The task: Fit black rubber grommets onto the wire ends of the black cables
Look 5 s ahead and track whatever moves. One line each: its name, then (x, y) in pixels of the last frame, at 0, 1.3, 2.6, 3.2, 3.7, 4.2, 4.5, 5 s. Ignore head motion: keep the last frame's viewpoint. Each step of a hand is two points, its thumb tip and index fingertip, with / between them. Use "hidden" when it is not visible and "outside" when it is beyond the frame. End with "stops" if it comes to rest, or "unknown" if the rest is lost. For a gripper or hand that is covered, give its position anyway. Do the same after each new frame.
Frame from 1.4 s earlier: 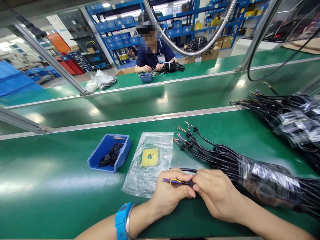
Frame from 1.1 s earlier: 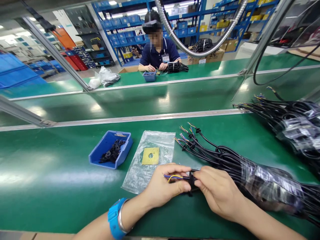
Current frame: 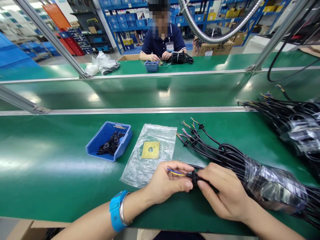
black rubber grommet: (194, 178) (189, 185) hidden hidden hidden hidden hidden hidden
black rubber grommet: hidden hidden hidden hidden hidden (154, 152) (155, 153) (176, 167)
left hand: (195, 186)/(192, 171) (177, 175)/(182, 166) (115, 142)/(122, 139) (123, 138)/(125, 142) (118, 132)/(121, 135) (151, 151)/(153, 152) (154, 154)/(154, 159) (175, 165)/(169, 167)
right hand: (203, 183)/(198, 181) (192, 169)/(190, 168) (191, 179)/(182, 173) (191, 180)/(183, 176) (191, 183)/(183, 178) (191, 183)/(183, 178) (190, 184)/(182, 177) (193, 177)/(186, 172)

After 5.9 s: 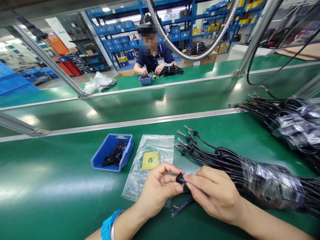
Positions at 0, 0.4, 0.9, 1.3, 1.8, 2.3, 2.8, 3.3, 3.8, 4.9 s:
black rubber grommet: (180, 179) (184, 181) (187, 177) (188, 179) (194, 183) (193, 178) (195, 180) (194, 180) (194, 178) (191, 185)
left hand: (183, 189)/(178, 175) (187, 193)/(180, 179) (192, 189)/(183, 173) (189, 180)/(185, 173) (198, 191)/(193, 177) (199, 186)/(192, 179) (200, 191)/(193, 180) (200, 191)/(194, 177) (197, 183)/(194, 175) (190, 184)/(194, 182)
right hand: (193, 184)/(186, 180) (194, 186)/(189, 182) (198, 180)/(195, 181) (201, 181)/(197, 182) (202, 185)/(202, 193) (199, 181)/(197, 187) (202, 179)/(198, 186) (199, 178)/(195, 184) (201, 183)/(197, 181) (231, 195)/(234, 150)

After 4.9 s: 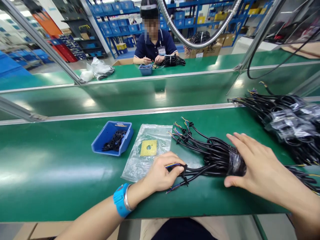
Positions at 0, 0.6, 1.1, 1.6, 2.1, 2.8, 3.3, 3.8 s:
plastic-wrapped black cable bundle: (242, 163) (280, 179) (280, 185) (277, 184) (265, 180) (261, 206) hidden hidden
left hand: (184, 168)/(188, 166) (211, 177)/(210, 140) (231, 161)/(214, 132) (227, 161)/(212, 133) (208, 168)/(202, 139) (192, 234)/(180, 185) outside outside
right hand: (220, 177)/(226, 138) (262, 184)/(287, 160) (258, 182)/(279, 162) (256, 181)/(276, 161) (249, 181)/(263, 159) (250, 198)/(253, 172) unknown

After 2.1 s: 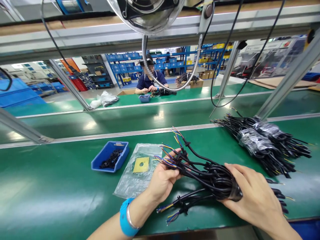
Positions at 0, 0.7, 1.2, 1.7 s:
plastic-wrapped black cable bundle: (227, 183) (225, 216) hidden hidden
left hand: (182, 174)/(179, 152) (164, 221)/(160, 188) outside outside
right hand: (223, 189)/(227, 166) (225, 206)/(221, 179) unknown

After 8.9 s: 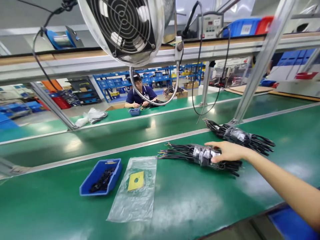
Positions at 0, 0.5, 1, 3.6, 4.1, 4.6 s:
plastic-wrapped black cable bundle: (205, 156) (214, 160) (210, 157) (315, 189) stops
small blue parts bin: (102, 178) (102, 178) (102, 178) outside outside outside
right hand: (214, 156)/(209, 143) (227, 138)/(229, 130) (197, 163)/(194, 145) outside unknown

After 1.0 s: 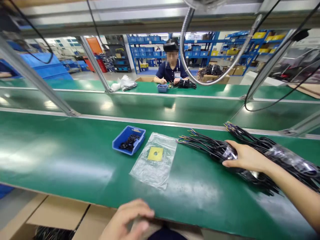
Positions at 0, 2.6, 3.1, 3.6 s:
plastic-wrapped black cable bundle: (238, 162) outside stops
small blue parts bin: (129, 141) outside outside outside
left hand: (146, 221)/(151, 210) outside outside outside
right hand: (222, 163)/(222, 142) outside unknown

